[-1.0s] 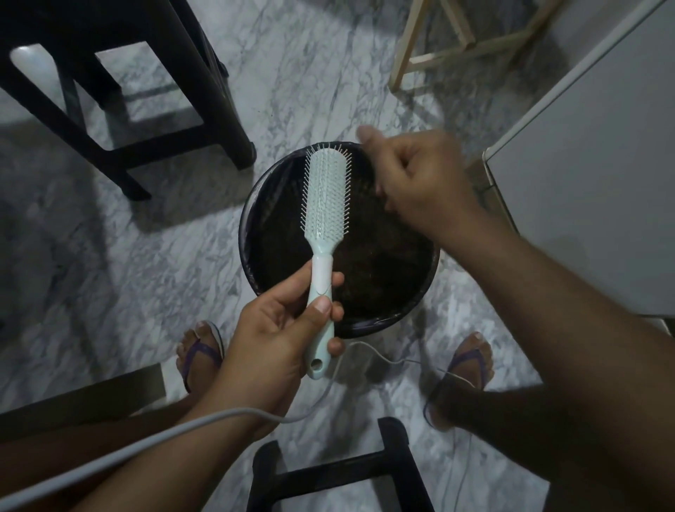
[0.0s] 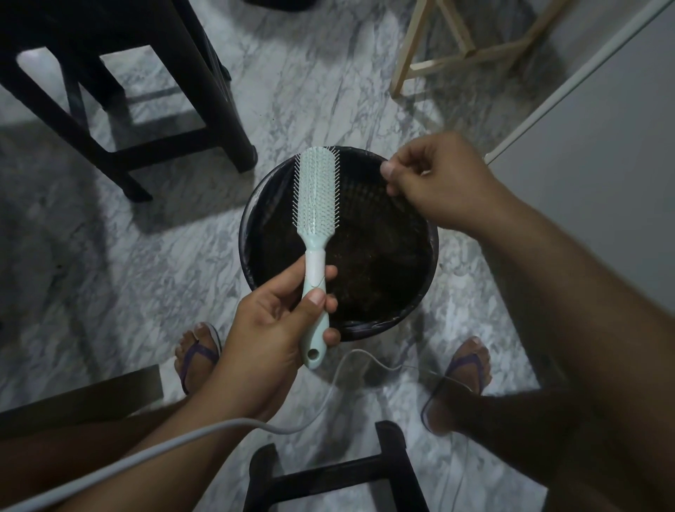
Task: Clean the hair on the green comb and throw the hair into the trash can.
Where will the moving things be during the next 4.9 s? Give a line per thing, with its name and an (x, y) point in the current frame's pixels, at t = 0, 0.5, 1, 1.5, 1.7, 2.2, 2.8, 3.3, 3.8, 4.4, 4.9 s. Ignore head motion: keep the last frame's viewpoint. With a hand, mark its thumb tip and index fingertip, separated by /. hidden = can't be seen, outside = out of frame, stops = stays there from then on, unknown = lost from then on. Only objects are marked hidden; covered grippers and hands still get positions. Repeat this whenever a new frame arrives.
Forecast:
mint green hairbrush: (315, 251) (313, 249) (314, 252) (317, 262) (319, 266) (316, 262) (325, 264) (333, 275) (325, 272) (319, 265) (319, 276)
left hand: (324, 296)/(330, 258) (323, 295)/(329, 255) (323, 294)/(329, 262) (326, 304)/(329, 262) (330, 308)/(334, 269) (327, 304)/(336, 262) (333, 307)/(341, 269) (337, 316)/(345, 275) (334, 315)/(341, 274) (327, 302)/(337, 271) (320, 307)/(328, 277)
right hand: (384, 161)/(388, 185) (349, 246)/(356, 248) (369, 208)/(350, 187) (324, 221)/(326, 193) (341, 188)/(340, 184) (315, 249)/(315, 192) (344, 189)/(345, 191) (340, 193)/(343, 205) (332, 216)/(348, 214) (355, 175)/(354, 186) (328, 214)/(351, 233)

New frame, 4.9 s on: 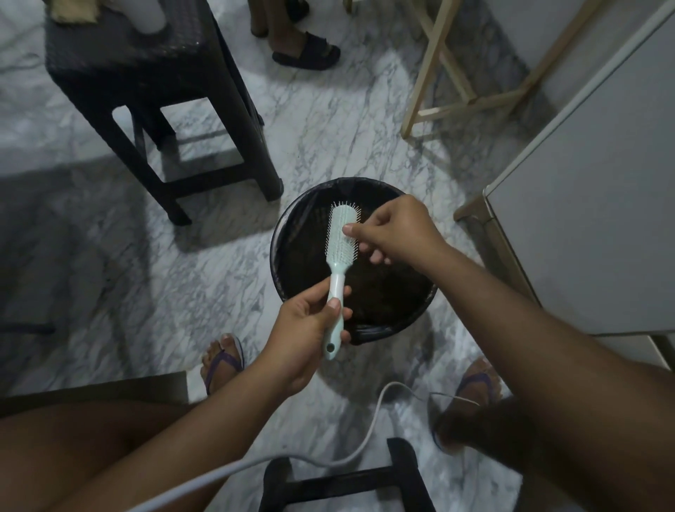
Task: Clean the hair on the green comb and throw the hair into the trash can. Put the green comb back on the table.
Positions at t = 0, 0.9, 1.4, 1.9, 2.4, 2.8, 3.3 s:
mint green hairbrush: (337, 276) (339, 278) (338, 287) (354, 260) outside hidden hidden
left hand: (338, 300)/(345, 278) (341, 309)/(346, 281) (340, 318)/(344, 299) (354, 288)/(358, 282) outside unknown
right hand: (346, 226)/(364, 242) (335, 221)/(344, 211) (340, 244)/(346, 227) (362, 221)/(365, 208) outside unknown

